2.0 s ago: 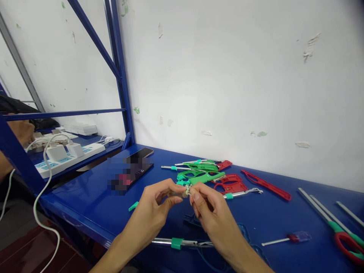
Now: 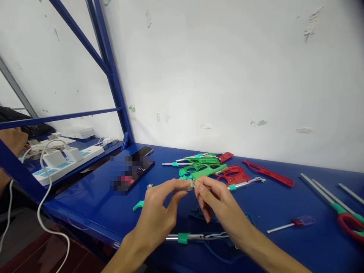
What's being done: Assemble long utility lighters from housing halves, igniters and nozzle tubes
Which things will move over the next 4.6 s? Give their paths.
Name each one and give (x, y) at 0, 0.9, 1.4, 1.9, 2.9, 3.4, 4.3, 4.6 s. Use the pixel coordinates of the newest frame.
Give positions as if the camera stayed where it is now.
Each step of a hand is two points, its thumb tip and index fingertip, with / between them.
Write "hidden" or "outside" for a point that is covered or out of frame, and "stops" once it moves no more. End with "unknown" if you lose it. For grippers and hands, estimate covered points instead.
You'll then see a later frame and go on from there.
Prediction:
clear fuel tank: (191, 186) (192, 185) (192, 186) (193, 188) (184, 180) (183, 183) (210, 200) (210, 200)
green trigger piece: hidden hidden hidden hidden hidden hidden (176, 192) (200, 210)
left hand: (183, 190)/(192, 186) (185, 189)/(191, 185) (184, 189)/(191, 189) (180, 191)/(193, 194) (184, 184)/(184, 179) (191, 187)/(183, 185) (178, 191)/(177, 190) (200, 215)/(206, 203)
right hand: (192, 180)/(197, 199) (195, 177)/(201, 197) (194, 178)/(199, 199) (193, 180)/(200, 204) (203, 169)/(201, 181) (187, 194)/(186, 190) (224, 189)/(218, 188) (252, 248)/(244, 240)

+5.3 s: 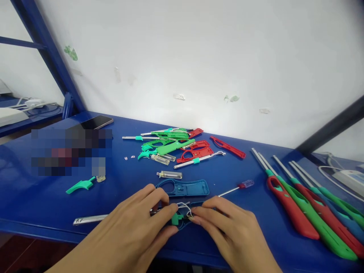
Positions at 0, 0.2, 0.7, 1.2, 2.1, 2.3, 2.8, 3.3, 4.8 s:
metal nozzle tube with green collar: (97, 219) (94, 225) (93, 227) (96, 227) (90, 238) (97, 226) (96, 228) (101, 227) (106, 222)
blue housing half: (191, 212) (190, 215) (190, 216) (189, 217) (195, 219) stops
left hand: (174, 220)/(179, 215) (172, 217)/(176, 218) (172, 220)/(172, 224) (167, 225)/(173, 225) (162, 218)/(174, 227) (153, 229)/(178, 222) (148, 218)/(178, 216) (153, 212)/(178, 213) (158, 212)/(180, 224)
right hand: (198, 219)/(189, 218) (196, 216)/(191, 220) (192, 217)/(193, 221) (191, 218)/(195, 220) (192, 220)/(192, 211) (192, 224)/(193, 219) (189, 218)/(192, 221) (190, 217)/(191, 221) (194, 219)/(193, 221)

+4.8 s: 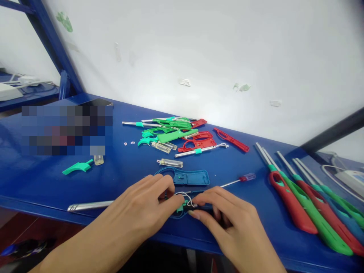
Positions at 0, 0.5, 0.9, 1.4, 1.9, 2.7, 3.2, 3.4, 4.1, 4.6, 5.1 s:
green trigger piece: (181, 206) (180, 206) (181, 206) (181, 206) (182, 208) (185, 205) (187, 207) (186, 207) (187, 211) stops
metal nozzle tube with green collar: (101, 205) (102, 205) (102, 206) (100, 210) (101, 210) (104, 207) (105, 204) (107, 201) (111, 198) (111, 199) (114, 196)
small igniter with white wires: (191, 206) (191, 205) (190, 204) (190, 204) (191, 205) (197, 206) (200, 207) (200, 210) (200, 212) (199, 214) (198, 215)
left hand: (156, 199)/(178, 211) (161, 204)/(182, 206) (157, 207)/(181, 205) (148, 209)/(182, 206) (151, 207)/(183, 207) (175, 197)/(182, 208) (176, 198)/(180, 208) (178, 200)/(179, 210) (176, 203)/(181, 212) (178, 199)/(180, 210) (171, 202)/(179, 211)
right hand: (192, 207)/(191, 208) (193, 205)/(192, 209) (199, 202)/(192, 210) (193, 203)/(193, 206) (196, 200)/(195, 209) (206, 205)/(218, 223) (211, 205)/(220, 230) (210, 208)/(222, 232) (210, 207)/(220, 230) (213, 208)/(220, 234) (211, 210)/(225, 239)

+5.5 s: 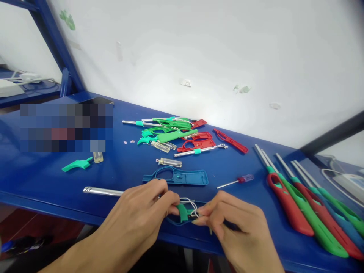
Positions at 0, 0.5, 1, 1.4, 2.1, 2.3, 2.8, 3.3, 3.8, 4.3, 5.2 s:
green trigger piece: (183, 212) (185, 210) (185, 211) (185, 211) (186, 207) (186, 206) (186, 205) (187, 206) (187, 207) (187, 206) (188, 212)
metal nozzle tube with green collar: (113, 193) (113, 192) (122, 185) (108, 183) (109, 185) (108, 186) (110, 190) (112, 190) (112, 190) (111, 195) (118, 191)
blue housing half: (194, 212) (194, 210) (194, 215) (195, 214) (196, 212) (196, 212) (197, 212) (198, 213) (199, 212) (197, 213) (197, 219)
small igniter with white wires: (195, 214) (196, 211) (197, 213) (197, 213) (199, 209) (199, 207) (199, 207) (200, 208) (200, 207) (201, 207) (200, 216)
left hand: (166, 198)/(177, 208) (171, 201)/(179, 211) (165, 202)/(185, 208) (162, 198)/(181, 200) (168, 192)/(173, 202) (168, 191)/(173, 202) (168, 192)/(179, 200) (167, 196)/(179, 204) (171, 196)/(180, 203) (161, 196)/(180, 204) (148, 208)/(176, 210)
right hand: (213, 216)/(218, 243) (200, 208)/(207, 223) (187, 219)/(187, 206) (187, 215)/(186, 206) (192, 209)/(190, 202) (192, 209)/(190, 201) (192, 207)/(190, 201) (191, 208)/(191, 203) (193, 210)/(192, 198) (203, 208)/(205, 209) (202, 219)/(205, 219)

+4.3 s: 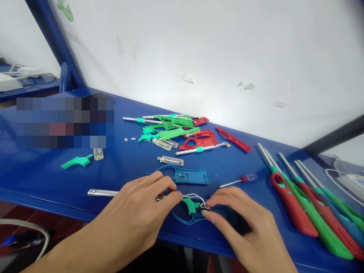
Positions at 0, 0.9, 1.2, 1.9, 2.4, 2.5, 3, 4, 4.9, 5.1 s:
green trigger piece: (191, 206) (191, 212) (191, 214) (191, 214) (191, 214) (190, 213) (189, 215) (187, 219) stops
metal nozzle tube with green collar: (111, 193) (119, 189) (120, 190) (119, 191) (117, 192) (117, 192) (115, 192) stops
blue housing half: (200, 213) (200, 220) (200, 221) (201, 219) (202, 219) (201, 218) (202, 220) (200, 225) stops
small igniter with white wires: (204, 207) (204, 216) (203, 219) (203, 219) (204, 218) (203, 218) (204, 219) (202, 225) stops
left hand: (163, 196)/(182, 204) (150, 208)/(178, 209) (147, 207)/(180, 208) (153, 205)/(177, 212) (151, 202)/(179, 210) (151, 202)/(180, 209) (152, 201)/(181, 207) (149, 203)/(176, 214) (159, 201)/(176, 215) (168, 202)/(173, 217)
right hand: (206, 208)/(208, 209) (206, 219)/(209, 219) (203, 222)/(209, 224) (207, 219)/(208, 224) (207, 219)/(207, 217) (207, 220)/(207, 217) (213, 215)/(210, 211) (215, 208)/(205, 219) (210, 224)/(212, 228) (205, 225)/(205, 231)

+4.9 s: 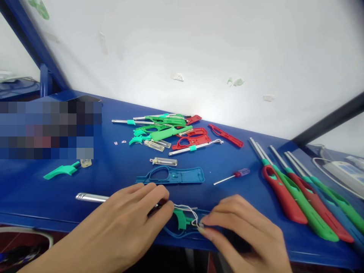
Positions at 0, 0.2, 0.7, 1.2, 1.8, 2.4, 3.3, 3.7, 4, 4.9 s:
metal nozzle tube with green collar: (102, 199) (101, 199) (102, 199) (108, 199) (117, 193) (118, 191) (117, 194) stops
left hand: (151, 206)/(169, 217) (160, 206)/(167, 220) (149, 203)/(174, 216) (174, 218)/(177, 224) (164, 213)/(180, 222) (168, 212)/(176, 215) (167, 213)/(179, 216) (160, 209)/(181, 218) (170, 215)/(180, 221) (166, 214)/(179, 222)
right hand: (203, 224)/(205, 227) (198, 225)/(199, 231) (197, 220)/(197, 229) (197, 218)/(203, 230) (192, 219)/(201, 223) (192, 220)/(199, 223) (198, 219)/(199, 227) (196, 218)/(200, 227) (196, 218)/(200, 228) (205, 228)/(200, 242)

